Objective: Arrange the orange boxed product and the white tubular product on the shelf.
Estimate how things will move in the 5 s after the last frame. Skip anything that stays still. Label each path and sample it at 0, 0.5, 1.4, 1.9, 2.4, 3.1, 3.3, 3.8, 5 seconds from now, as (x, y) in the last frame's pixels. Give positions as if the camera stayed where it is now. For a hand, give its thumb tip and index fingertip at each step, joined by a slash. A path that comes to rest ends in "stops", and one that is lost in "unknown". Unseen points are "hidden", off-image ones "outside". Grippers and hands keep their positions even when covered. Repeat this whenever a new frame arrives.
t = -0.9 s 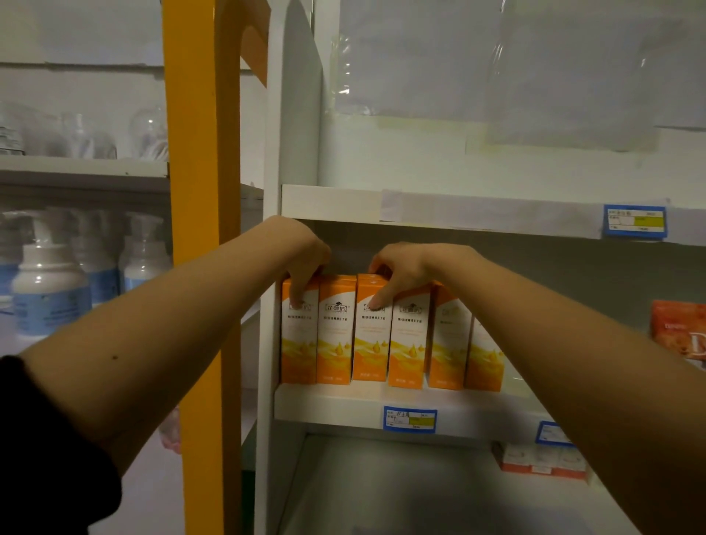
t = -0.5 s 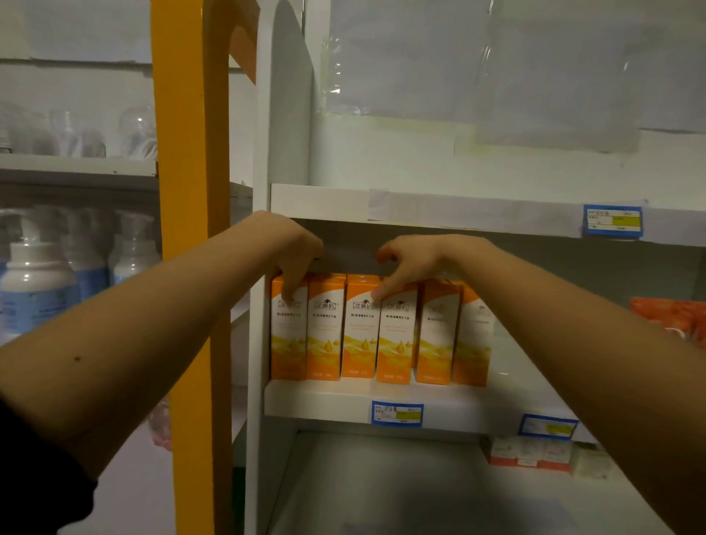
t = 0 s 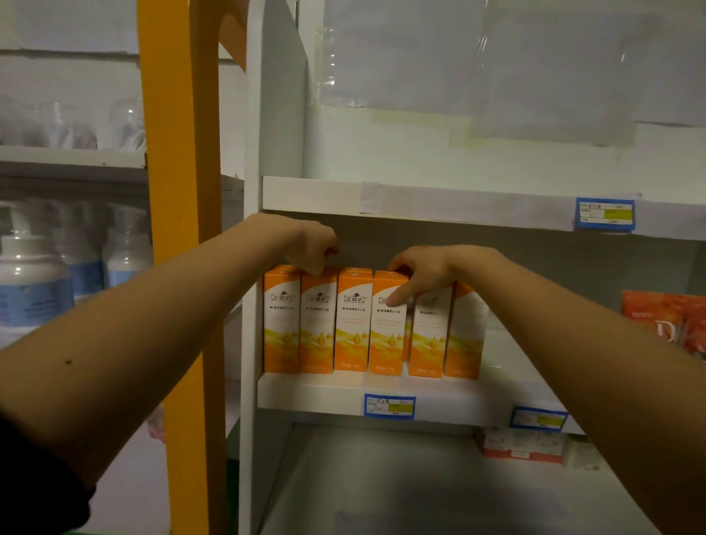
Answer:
left hand: (317, 269)/(332, 249) (352, 256)/(353, 248) (391, 291)/(388, 271) (390, 291)/(385, 270) (412, 293)/(401, 257) (432, 290)/(429, 278) (434, 291)/(429, 281) (430, 290)/(425, 279) (430, 292)/(419, 277)
right hand: (385, 300)/(388, 279) (405, 297)/(411, 250) (413, 304)/(418, 285) (414, 304)/(419, 282) (428, 302)/(427, 255) (475, 294)/(467, 277) (475, 294)/(469, 277) (469, 295)/(462, 280) (463, 287)/(451, 275)

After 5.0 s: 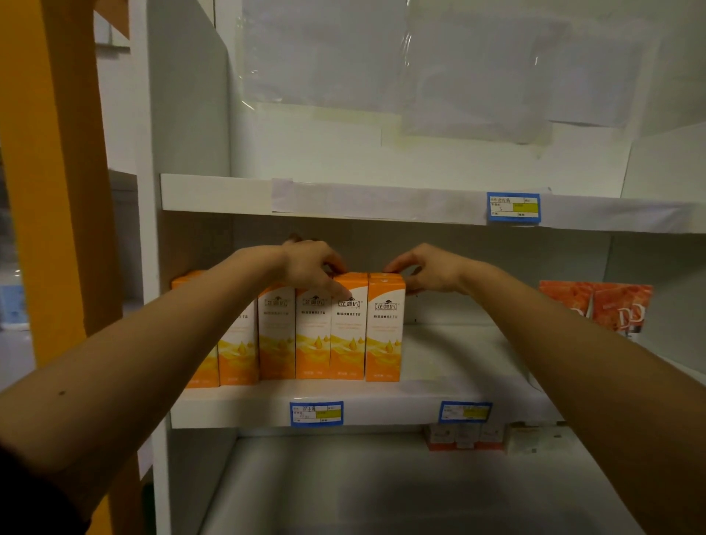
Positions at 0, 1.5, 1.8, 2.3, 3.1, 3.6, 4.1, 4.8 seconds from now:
orange and white box: (385, 329) (408, 322) stops
white tube with orange floral top: (564, 301) (565, 337) (559, 340) (482, 328) (439, 327) (439, 328) (431, 302) (431, 302)
white tube with orange floral top: (620, 311) (616, 339) (617, 341) (567, 335) (490, 329) (492, 336) stops
left hand: (354, 292)/(347, 277) (568, 287)/(549, 277) (545, 286)/(531, 287) (476, 265)/(465, 267) (431, 268)/(425, 275) (445, 268)/(440, 260) (556, 270)/(546, 270) (549, 272)/(542, 272)
right hand: (390, 285)/(381, 273) (635, 294)/(611, 278) (618, 294)/(607, 285) (571, 279)/(563, 272) (492, 280)/(490, 276) (526, 267)/(512, 256) (640, 284)/(619, 265) (626, 284)/(609, 281)

